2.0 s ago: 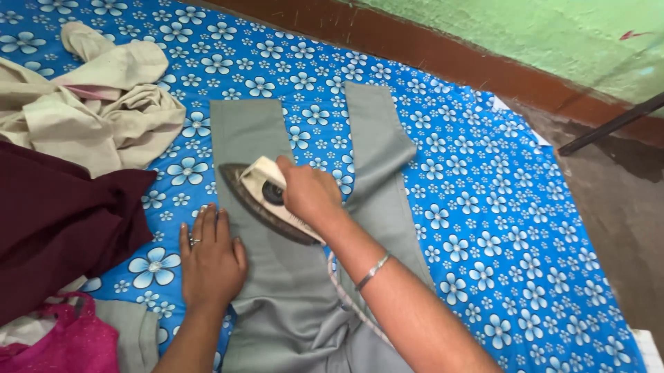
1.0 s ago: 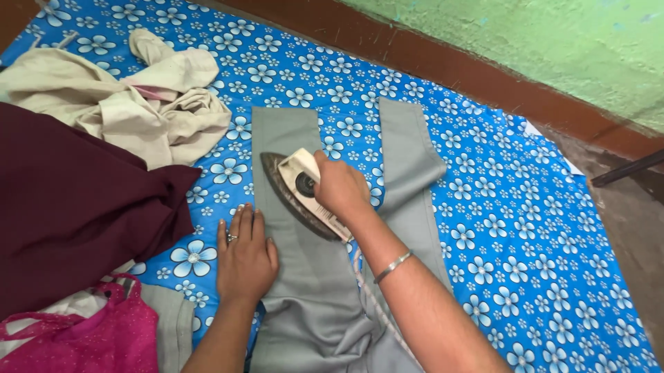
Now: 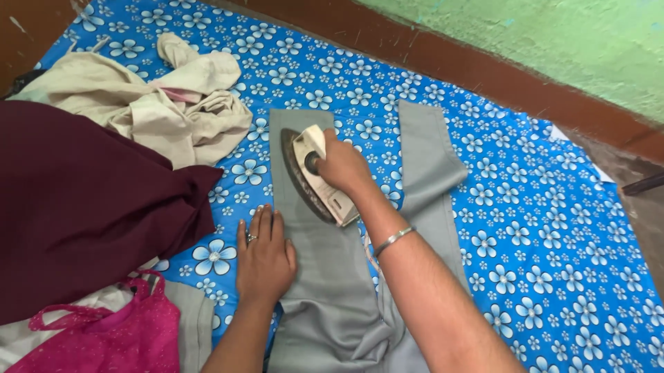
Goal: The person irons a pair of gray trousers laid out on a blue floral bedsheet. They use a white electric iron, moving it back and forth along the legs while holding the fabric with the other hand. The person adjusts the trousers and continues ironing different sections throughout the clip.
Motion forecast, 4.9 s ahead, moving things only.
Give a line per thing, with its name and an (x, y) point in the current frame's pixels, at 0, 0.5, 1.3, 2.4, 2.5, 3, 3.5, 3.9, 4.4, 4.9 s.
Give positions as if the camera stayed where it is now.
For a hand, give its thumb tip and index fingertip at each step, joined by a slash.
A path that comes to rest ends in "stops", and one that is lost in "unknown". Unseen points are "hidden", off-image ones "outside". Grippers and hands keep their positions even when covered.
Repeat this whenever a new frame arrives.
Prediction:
white electric iron: (314, 174) (329, 147) (322, 146) (297, 162) (297, 158) (307, 149) (302, 168) (311, 153) (320, 155) (319, 161)
right hand: (318, 163)/(329, 139) (329, 132)/(351, 103) (325, 131)/(338, 103) (304, 153)/(297, 112) (302, 145)/(300, 104) (309, 133)/(321, 99) (304, 156)/(308, 118) (312, 136)/(326, 100) (320, 142)/(338, 106) (323, 146)/(334, 117)

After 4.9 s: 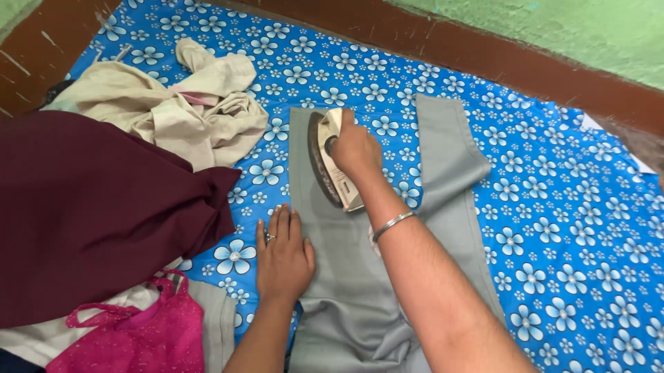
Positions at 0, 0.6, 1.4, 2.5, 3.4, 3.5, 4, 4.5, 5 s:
white electric iron: (334, 157) (337, 159) (325, 151) (320, 190) (332, 226) (331, 219) (324, 188) (333, 226) (330, 187)
right hand: (338, 142)/(349, 112) (337, 148)/(345, 114) (328, 136)/(338, 101) (335, 178)/(333, 143) (342, 217)/(345, 187) (341, 209)/(345, 179) (337, 177)/(334, 148) (345, 221)/(341, 188) (349, 174)/(342, 143)

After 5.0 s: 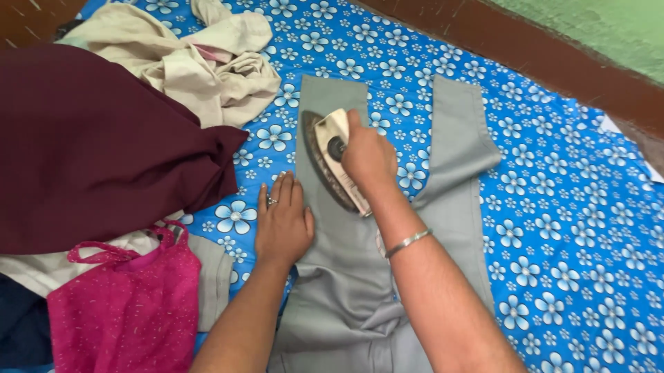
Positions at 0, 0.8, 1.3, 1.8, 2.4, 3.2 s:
white electric iron: (336, 160) (354, 196) (363, 152) (359, 186) (353, 161) (344, 198)
right hand: (357, 148)/(353, 116) (365, 188)/(381, 158) (376, 145)/(389, 113) (367, 178)/(385, 148) (368, 151)/(374, 124) (350, 190)/(363, 162)

